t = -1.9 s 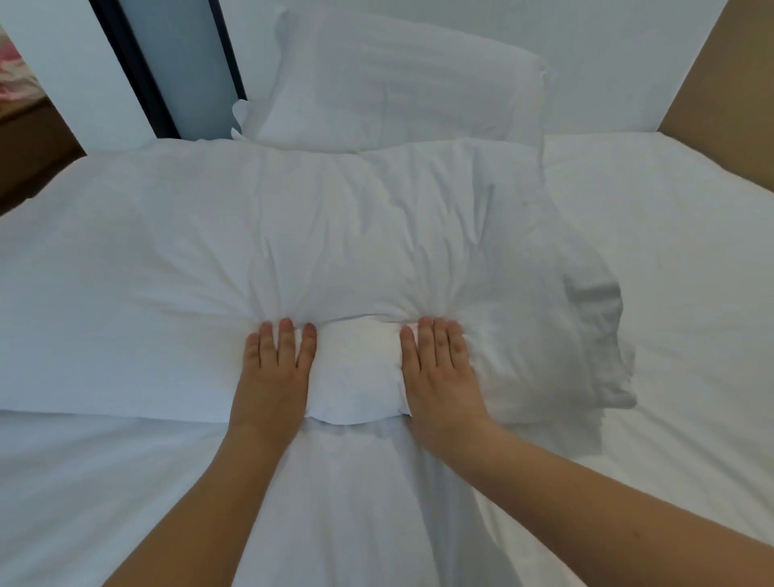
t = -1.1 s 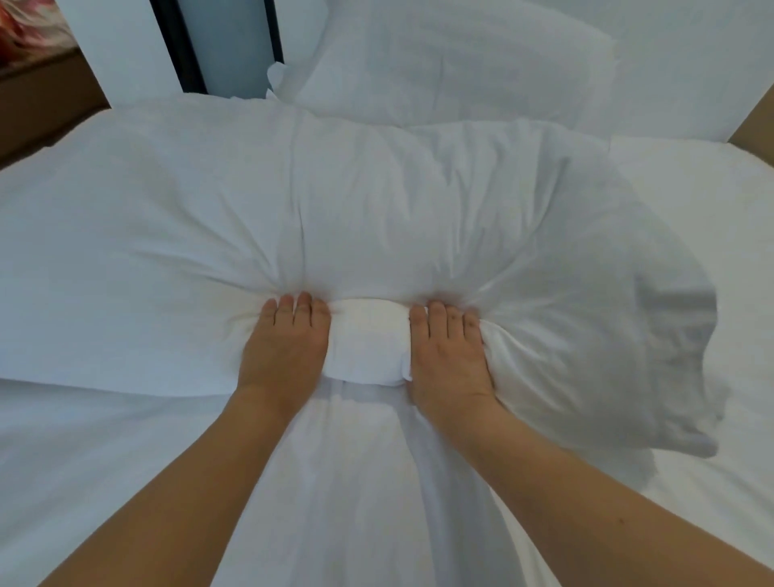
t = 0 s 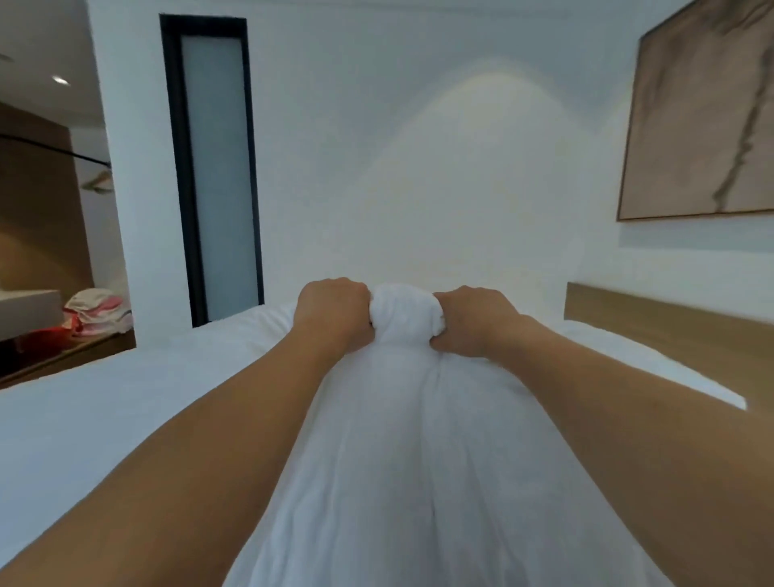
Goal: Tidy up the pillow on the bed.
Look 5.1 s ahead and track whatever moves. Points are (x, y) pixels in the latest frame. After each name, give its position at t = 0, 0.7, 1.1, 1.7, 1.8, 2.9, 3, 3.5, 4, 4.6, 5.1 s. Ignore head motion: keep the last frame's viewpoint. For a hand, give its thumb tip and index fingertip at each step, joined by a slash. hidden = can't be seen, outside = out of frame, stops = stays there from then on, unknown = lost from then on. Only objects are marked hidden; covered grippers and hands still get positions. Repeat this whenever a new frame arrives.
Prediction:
white pillow: (399, 411) (713, 298) (706, 535) (689, 550) (683, 555) (668, 540) (668, 524) (502, 416) stops
left hand: (357, 319)/(353, 321) (693, 183)/(670, 184) (551, 525)/(537, 502) outside/(630, 547) outside/(670, 565) outside outside (456, 419)/(460, 394) (389, 451)/(381, 433) (384, 452)/(380, 440) (382, 457)/(380, 447)
right hand: (432, 334)/(427, 314) outside (604, 567)/(613, 530) (757, 582)/(757, 556) outside outside outside (499, 408)/(498, 381) (413, 444)/(411, 412) (411, 439)/(412, 421) (407, 468)/(413, 454)

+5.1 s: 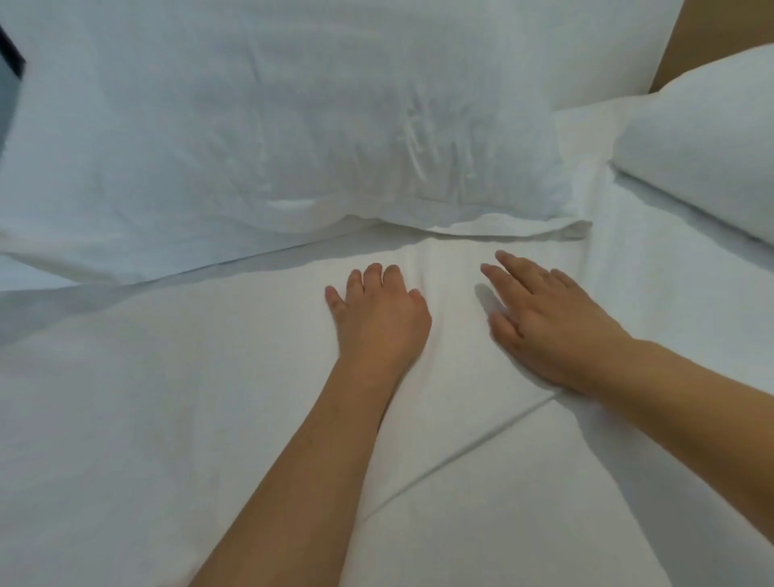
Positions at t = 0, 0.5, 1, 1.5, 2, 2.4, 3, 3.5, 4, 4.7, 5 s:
white pillow with flanged edge: (284, 115) (284, 115) (284, 115) (284, 115) (284, 115) (323, 107) (399, 93) outside outside outside outside
left hand: (408, 291)/(390, 268) (277, 386)/(266, 347) (289, 378)/(281, 346) (294, 372)/(283, 338) (263, 225)/(256, 113) (302, 159)/(301, 115) outside unknown
right hand: (495, 308)/(488, 267) (424, 355)/(418, 303) (352, 314)/(362, 277) (357, 329)/(367, 289) (392, 219)/(392, 112) (437, 177)/(429, 152) outside unknown

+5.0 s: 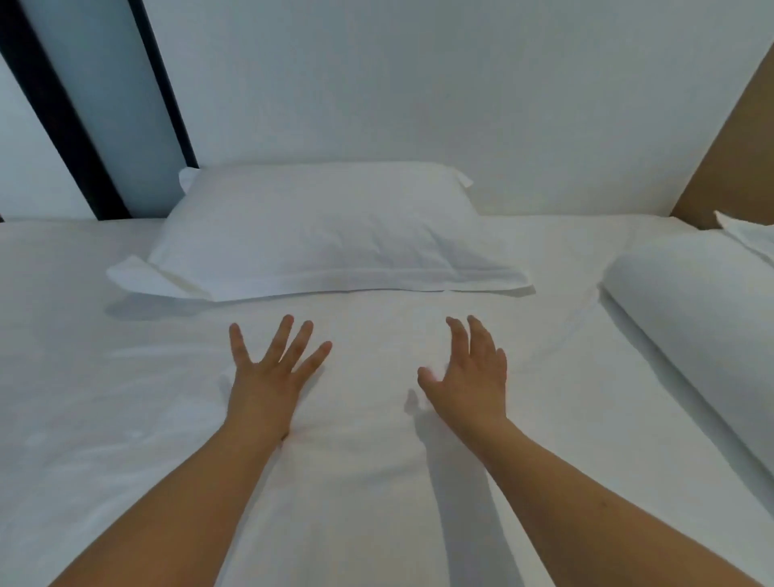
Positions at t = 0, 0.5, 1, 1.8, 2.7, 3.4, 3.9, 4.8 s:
white pillow with flanged edge: (321, 230) (321, 230) (342, 214) (346, 218) (351, 223) (349, 293) (516, 323) outside
left hand: (284, 415)/(323, 336) (322, 282)/(333, 244) (331, 267)/(313, 232) (315, 277)/(314, 279) (337, 274)/(328, 232) (318, 305)/(324, 306) (435, 50)/(436, 84) outside
right hand: (424, 368)/(450, 321) (402, 293)/(411, 257) (408, 273)/(402, 239) (421, 277)/(417, 270) (406, 269)/(411, 253) (414, 306)/(409, 302) outside unknown

